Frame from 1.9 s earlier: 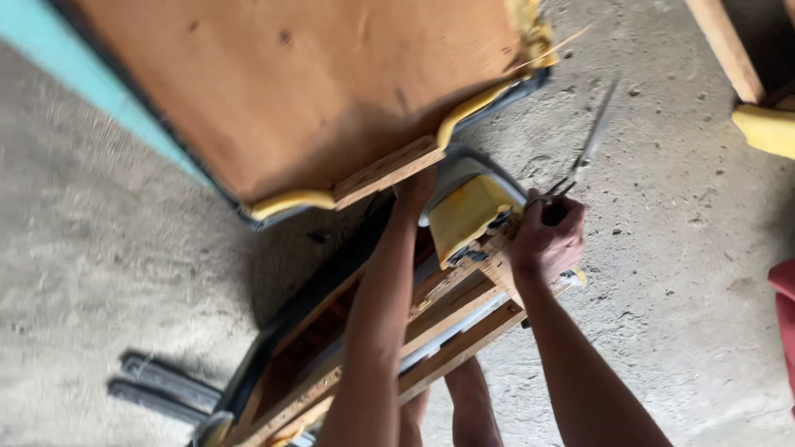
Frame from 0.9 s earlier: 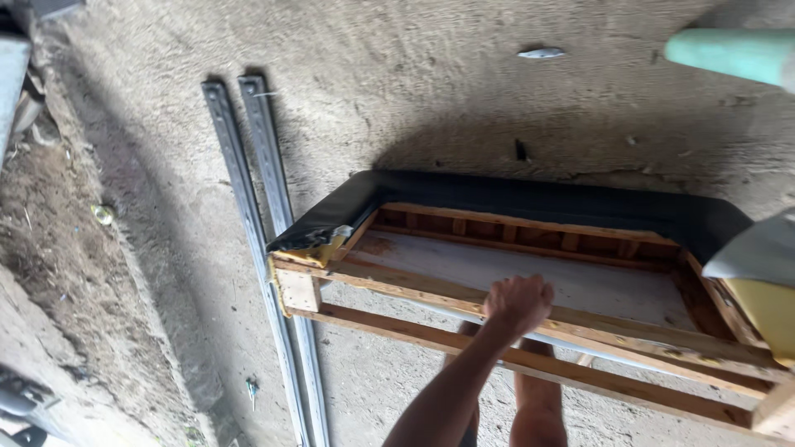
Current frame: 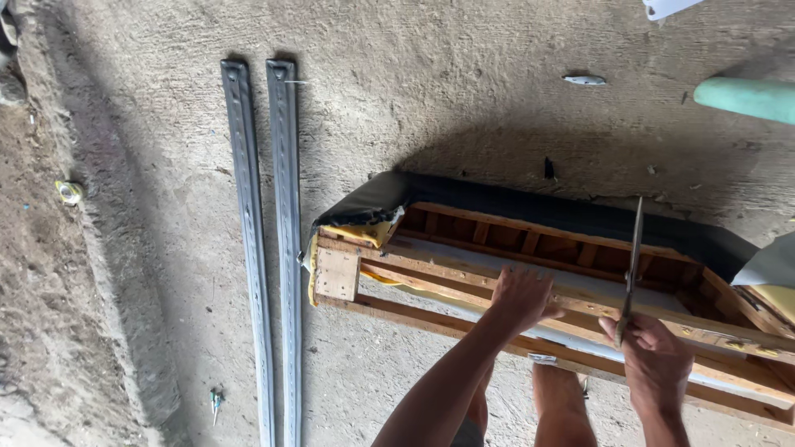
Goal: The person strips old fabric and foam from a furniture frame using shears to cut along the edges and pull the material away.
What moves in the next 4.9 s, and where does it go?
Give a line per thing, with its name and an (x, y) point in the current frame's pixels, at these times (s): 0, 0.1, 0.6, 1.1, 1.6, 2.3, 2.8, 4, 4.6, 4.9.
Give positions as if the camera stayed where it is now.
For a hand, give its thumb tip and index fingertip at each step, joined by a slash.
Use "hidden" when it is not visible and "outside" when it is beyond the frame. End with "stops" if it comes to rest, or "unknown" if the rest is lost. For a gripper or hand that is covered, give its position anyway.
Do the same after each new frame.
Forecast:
large metal shears: (631, 276) (636, 282) (654, 312) (682, 361) (676, 257) (628, 239) (622, 238) (620, 224) (621, 223) (595, 213)
wooden furniture frame with black cover and foam: (553, 283) (557, 280) (601, 266) (612, 265) (589, 253) (578, 245) (575, 249) (577, 244) stops
left hand: (563, 312)/(548, 278) (554, 304)/(551, 278) (564, 292)/(564, 279) (575, 298)/(573, 279) (566, 317)/(562, 293) (562, 308)/(561, 291) (559, 311)/(561, 293) (557, 308)/(557, 297) stops
right hand: (613, 322)/(619, 316) (619, 329)/(624, 321) (629, 357)/(631, 349) (667, 413)/(676, 410) (672, 300)/(694, 297) (633, 267)/(656, 264) (634, 265)/(653, 264) (640, 245)/(648, 239) (642, 239)/(645, 234) (618, 229)/(622, 223)

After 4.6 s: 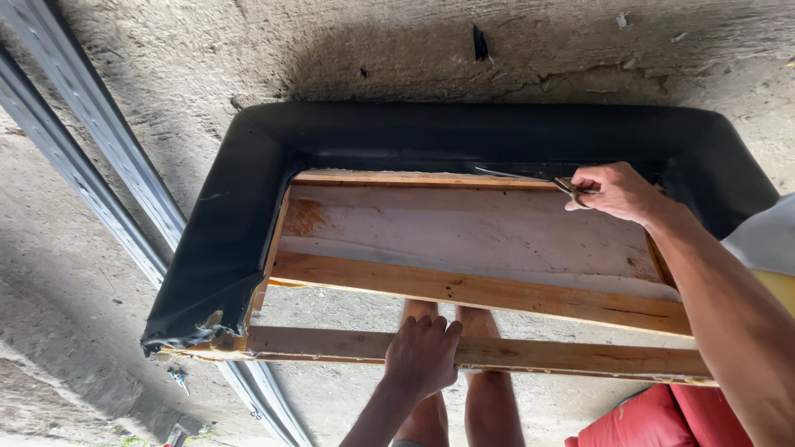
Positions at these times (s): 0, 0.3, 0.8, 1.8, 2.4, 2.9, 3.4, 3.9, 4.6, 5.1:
large metal shears: (547, 180) (513, 171) (439, 164) (350, 159) (579, 201) (543, 222) (464, 205) (449, 197) (480, 186) (576, 186)
wooden furniture frame with black cover and foam: (472, 242) (475, 238) (466, 238) (456, 235) (468, 242) (478, 241) (481, 242) (484, 244) (494, 244) (502, 246)
left hand: (444, 356)/(447, 337) (442, 356)/(445, 337) (447, 358)/(448, 339) (449, 352)/(445, 342) (456, 211)/(452, 195) (464, 173)/(466, 172) (467, 163)/(466, 164) (461, 163)/(461, 167) (460, 158)/(462, 160) (465, 156)/(464, 155)
right hand: (570, 208)/(575, 195) (540, 197)/(546, 184) (464, 190)/(474, 178) (381, 170)/(380, 166) (585, 243)/(606, 237) (541, 255)/(531, 267) (424, 212)/(420, 213) (414, 198)/(411, 198) (453, 174)/(451, 188) (552, 162)/(544, 176)

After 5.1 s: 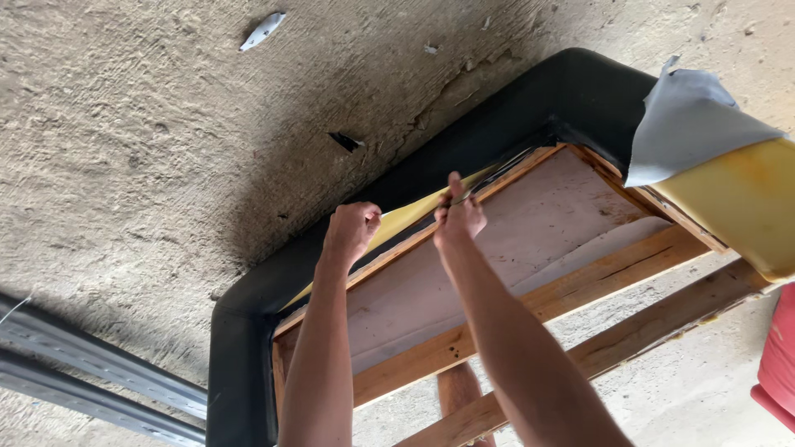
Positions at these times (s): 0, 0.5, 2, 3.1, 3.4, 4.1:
large metal shears: (487, 181) (499, 178) (445, 278) outside outside outside
wooden furniture frame with black cover and foam: (460, 273) (462, 262) (450, 301) (418, 350) (417, 358) (431, 343)
left hand: (378, 218)/(380, 217) (381, 214)/(382, 212) (297, 369)/(281, 357) outside outside outside
right hand: (451, 176)/(455, 191) (464, 182)/(470, 193) (431, 310)/(448, 321) outside outside outside

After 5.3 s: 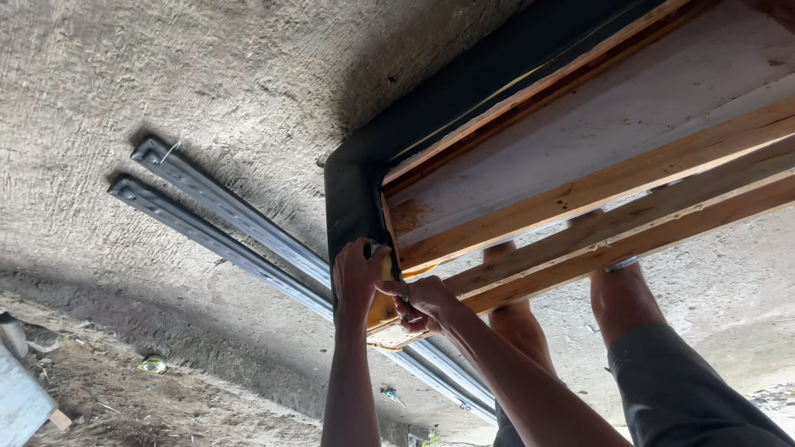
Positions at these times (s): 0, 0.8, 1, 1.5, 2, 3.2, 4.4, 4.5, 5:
large metal shears: (396, 273) (391, 264) (388, 254) (388, 229) (392, 224) (377, 189) (373, 185) (372, 186) (363, 190)
wooden furniture frame with black cover and foam: (571, 161) (581, 159) (575, 151) (557, 146) (551, 145) (529, 139) (522, 140) (520, 140) (509, 143)
left hand: (386, 246)/(369, 245) (369, 238)/(371, 243) (370, 241)/(369, 241) (357, 242)/(358, 239) (342, 242)/(345, 240) (339, 243)/(340, 240) (324, 248)/(333, 251) (325, 250)/(333, 252) (306, 253)/(316, 257)
right hand: (377, 284)/(402, 299) (372, 279)/(395, 296) (369, 270)/(391, 285) (372, 237)/(386, 253) (379, 240)/(394, 253) (372, 192)/(386, 217) (359, 188)/(368, 212) (360, 184)/(368, 210) (357, 192)/(363, 218)

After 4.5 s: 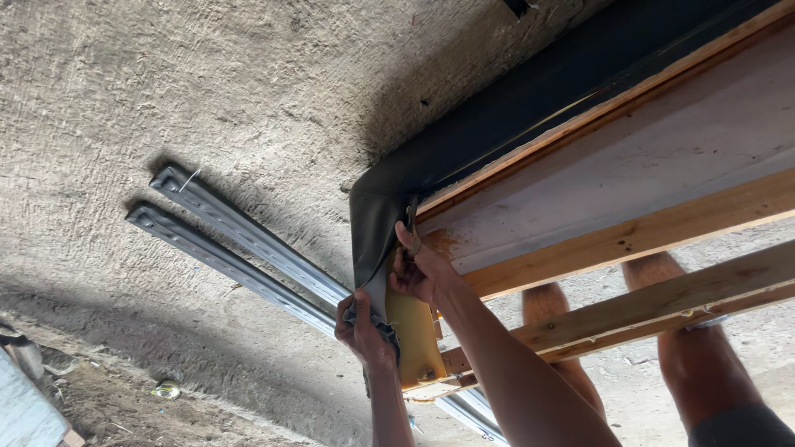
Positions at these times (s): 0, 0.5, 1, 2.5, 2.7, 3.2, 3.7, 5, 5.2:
large metal shears: (412, 226) (403, 231) (584, 197) outside outside (784, 135) (772, 143) (792, 144) (788, 139)
wooden furniture frame with black cover and foam: (596, 199) (586, 204) (604, 192) (635, 188) (642, 188) (686, 180) (686, 180) (649, 196) (649, 194)
left hand: (359, 294)/(366, 296) (339, 299)/(348, 301) (444, 253)/(450, 240) (420, 203)/(414, 208) (422, 206)/(412, 202) (519, 298)/(519, 298) (462, 269)/(458, 275) (421, 214)/(413, 210) (423, 216)/(414, 208)
right hand: (400, 224)/(406, 251) (397, 234)/(401, 261) (582, 257)/(614, 260) (766, 192)/outside (770, 193)/outside (772, 186)/outside (750, 202)/(794, 220) (770, 201)/outside (772, 196)/outside

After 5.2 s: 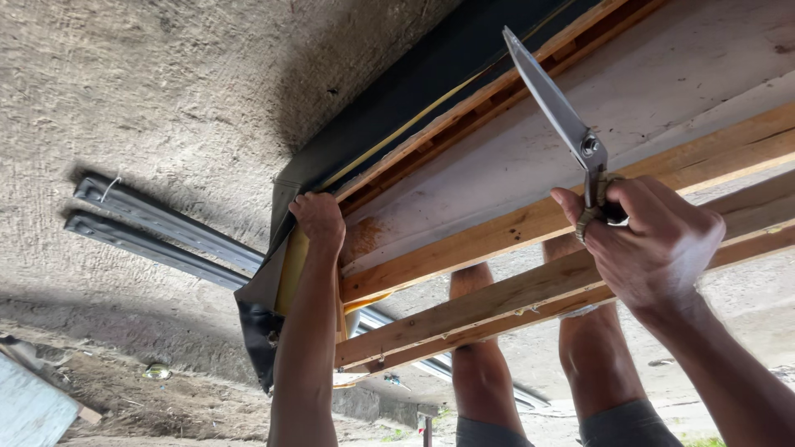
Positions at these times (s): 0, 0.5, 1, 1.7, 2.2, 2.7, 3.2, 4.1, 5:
large metal shears: (584, 140) (589, 136) (594, 135) (588, 134) (579, 141) (583, 143) (570, 142) (550, 151) (550, 141)
wooden furniture frame with black cover and foam: (528, 186) (522, 183) (521, 182) (534, 179) (517, 192) (518, 198) (519, 195) (522, 202) (519, 194)
left hand: (332, 217)/(323, 210) (330, 217)/(315, 199) (329, 221)/(320, 205) (322, 215)/(314, 206) (295, 186)/(290, 182) (328, 235)/(322, 230) (330, 235)/(320, 221) (314, 207)/(312, 222) (318, 247)/(312, 236)
right hand: (570, 199)/(605, 210) (571, 197)/(606, 208) (571, 197)/(610, 207) (566, 191)/(600, 204) (564, 195)/(594, 208) (564, 201)/(596, 215) (553, 196)/(588, 218) (544, 199)/(580, 220) (547, 196)/(585, 218)

